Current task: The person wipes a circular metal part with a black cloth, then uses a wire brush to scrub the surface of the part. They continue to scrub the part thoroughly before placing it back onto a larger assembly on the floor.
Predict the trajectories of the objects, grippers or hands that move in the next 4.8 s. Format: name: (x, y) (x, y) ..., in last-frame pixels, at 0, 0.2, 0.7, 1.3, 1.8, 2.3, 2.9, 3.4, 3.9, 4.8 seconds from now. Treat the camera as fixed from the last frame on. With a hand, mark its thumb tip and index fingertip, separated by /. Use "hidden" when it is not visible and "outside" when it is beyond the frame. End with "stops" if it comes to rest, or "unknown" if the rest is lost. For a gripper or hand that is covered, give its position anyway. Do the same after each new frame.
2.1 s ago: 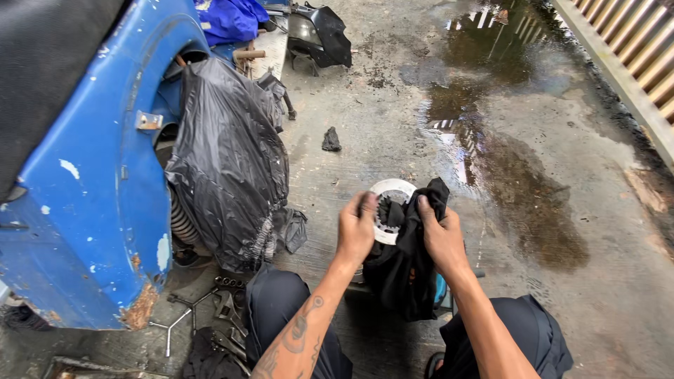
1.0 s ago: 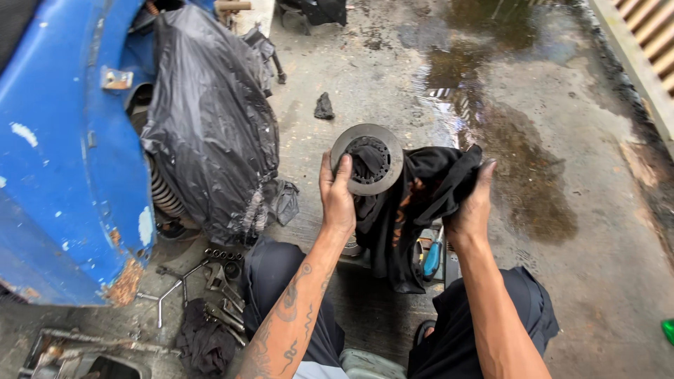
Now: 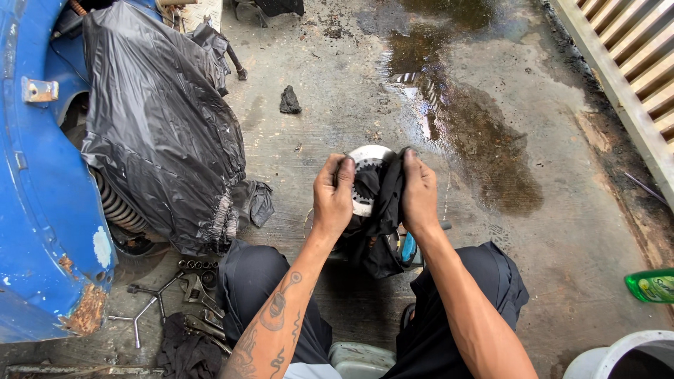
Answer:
toothed metal clutch ring plate: (371, 180) (350, 167) (366, 181) (376, 172) (362, 155) (362, 156) (362, 156) (365, 150) (381, 159) (382, 160)
large black cloth: (379, 221) (385, 208) (378, 223) (380, 218) (378, 212) (384, 210) (375, 212) (373, 214) (384, 214) (383, 217)
left hand: (349, 160)/(356, 171) (318, 157)/(330, 166) (356, 164)/(354, 167) (365, 164)/(363, 175) (343, 153)/(350, 153) (342, 151)/(348, 156) (347, 169)/(346, 149) (346, 163)/(343, 148) (373, 180)/(365, 165) (370, 174)/(367, 160)
right hand: (405, 151)/(394, 174) (432, 149)/(412, 160) (388, 158)/(382, 166) (412, 147)/(403, 174) (410, 149)/(399, 147) (425, 146)/(411, 154) (395, 160)/(397, 138) (377, 174)/(386, 148) (397, 157)/(401, 157) (402, 153)/(403, 143)

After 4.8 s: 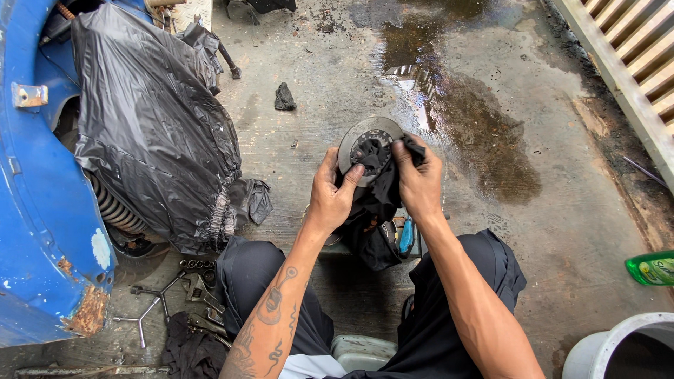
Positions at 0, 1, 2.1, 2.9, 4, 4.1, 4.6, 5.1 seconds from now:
toothed metal clutch ring plate: (373, 152) (359, 143) (345, 138) (372, 153) (382, 188) (374, 199) (373, 226) (371, 216)
large black cloth: (376, 208) (382, 195) (363, 214) (507, 149) (457, 223) stops
left hand: (361, 166)/(358, 152) (348, 156)/(346, 147) (331, 151)/(330, 145) (358, 163)/(358, 152) (365, 180)/(367, 179) (359, 187)/(361, 190) (344, 221)/(346, 217) (347, 214)/(348, 210)
right hand: (393, 144)/(393, 134) (438, 127)/(406, 131) (355, 187)/(361, 151) (627, 80)/(660, 66) (410, 193)/(405, 186) (403, 197)/(399, 200) (400, 213)/(397, 204) (396, 216)/(393, 206)

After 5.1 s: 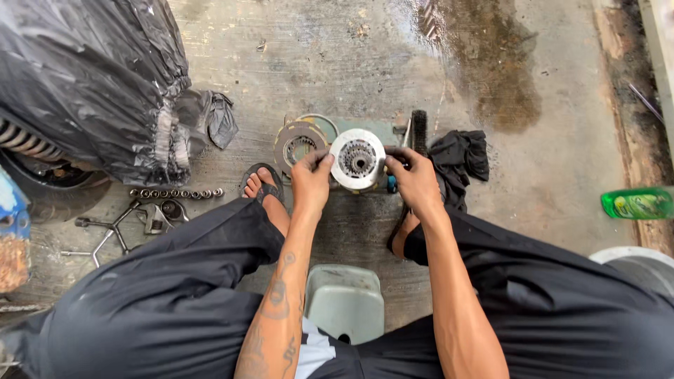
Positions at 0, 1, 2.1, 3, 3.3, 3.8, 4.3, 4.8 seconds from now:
toothed metal clutch ring plate: (357, 158) (355, 176) stops
left hand: (329, 156)/(330, 152) (331, 181)/(330, 172) (335, 184)/(331, 178) (335, 180)/(332, 178) (335, 180)/(333, 179) (330, 174)/(331, 173) stops
right hand: (385, 158)/(383, 147) (376, 179)/(383, 167) (375, 176)/(383, 165) (366, 189)/(370, 167) (380, 185)/(386, 167) (381, 181)/(385, 168) (379, 180)/(380, 167) (376, 182)/(377, 170)

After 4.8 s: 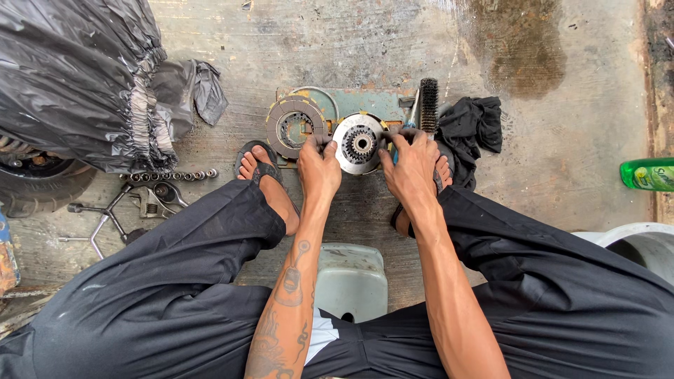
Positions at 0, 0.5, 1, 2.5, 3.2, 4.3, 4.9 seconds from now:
toothed metal clutch ring plate: (359, 143) (360, 144) (366, 136) (335, 109) outside (288, 47) (287, 35)
black-handled wire brush: (428, 125) (428, 125) (428, 125) (481, 102) outside outside (307, 2)
left hand: (330, 142)/(332, 141) (335, 145)/(336, 140) (336, 137)/(336, 135) (343, 135)/(327, 114) outside (249, 34)/outside (243, 30)/outside
right hand: (383, 151)/(385, 136) (385, 148)/(387, 134) (396, 136)/(392, 123) (469, 136)/(466, 134) outside (316, 87)/outside (316, 96)/(326, 18)

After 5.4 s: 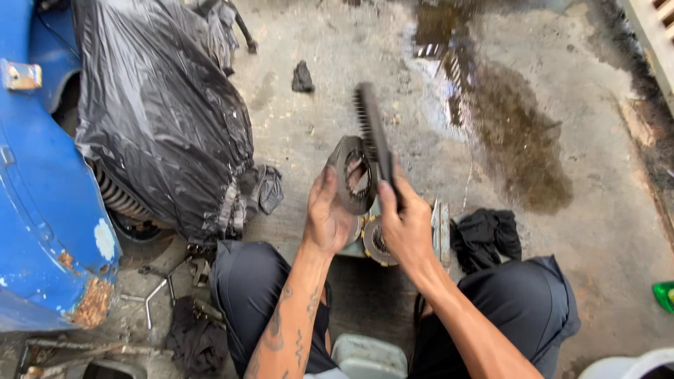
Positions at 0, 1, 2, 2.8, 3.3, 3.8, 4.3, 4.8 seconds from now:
toothed metal clutch ring plate: (353, 175) (342, 181) (329, 175) (332, 183) (311, 174) (327, 181) (330, 185) (332, 185)
black-handled wire brush: (380, 156) (361, 203) (351, 205) (353, 200) (338, 211) (337, 213) (346, 203) (355, 194)
left hand: (331, 174)/(348, 149) (334, 154)/(334, 129) (311, 154)/(322, 118) (303, 167)/(299, 131) (282, 162)/(284, 127) (295, 164)/(295, 128) (298, 168)/(300, 133) (301, 170)/(306, 136)
right hand: (382, 190)/(385, 163) (377, 217)/(370, 184) (357, 232)/(356, 195) (355, 228)/(356, 190) (347, 234)/(346, 195) (348, 236)/(349, 196) (352, 229)/(355, 191) (355, 225)/(359, 188)

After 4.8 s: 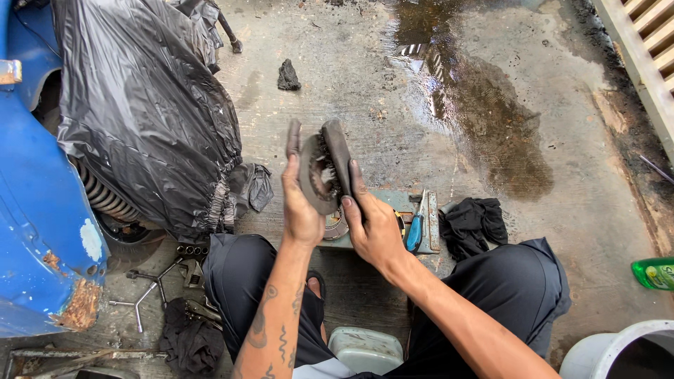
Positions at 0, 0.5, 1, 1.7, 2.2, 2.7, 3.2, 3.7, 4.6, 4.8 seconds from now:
toothed metal clutch ring plate: (321, 174) (323, 172) (342, 176) (330, 173) (317, 171) (313, 170) (315, 172) stops
black-handled wire brush: (344, 182) (375, 178) (385, 169) (349, 176) (337, 188) (329, 197) (333, 195) (333, 189) (328, 206) (337, 182)
left hand: (289, 159)/(292, 126) (284, 157)/(312, 131) (301, 152)/(339, 128) (297, 153)/(319, 132) (288, 153)/(302, 127) (283, 152)/(300, 127) (282, 152)/(310, 128) stops
right hand: (345, 213)/(347, 176) (362, 185)/(369, 167) (365, 180)/(375, 162) (355, 192)/(358, 151) (338, 206)/(338, 167) (337, 213)/(336, 174) (338, 209)/(337, 171) (335, 210)/(333, 175) (334, 212)/(333, 175) (340, 205)/(342, 168)

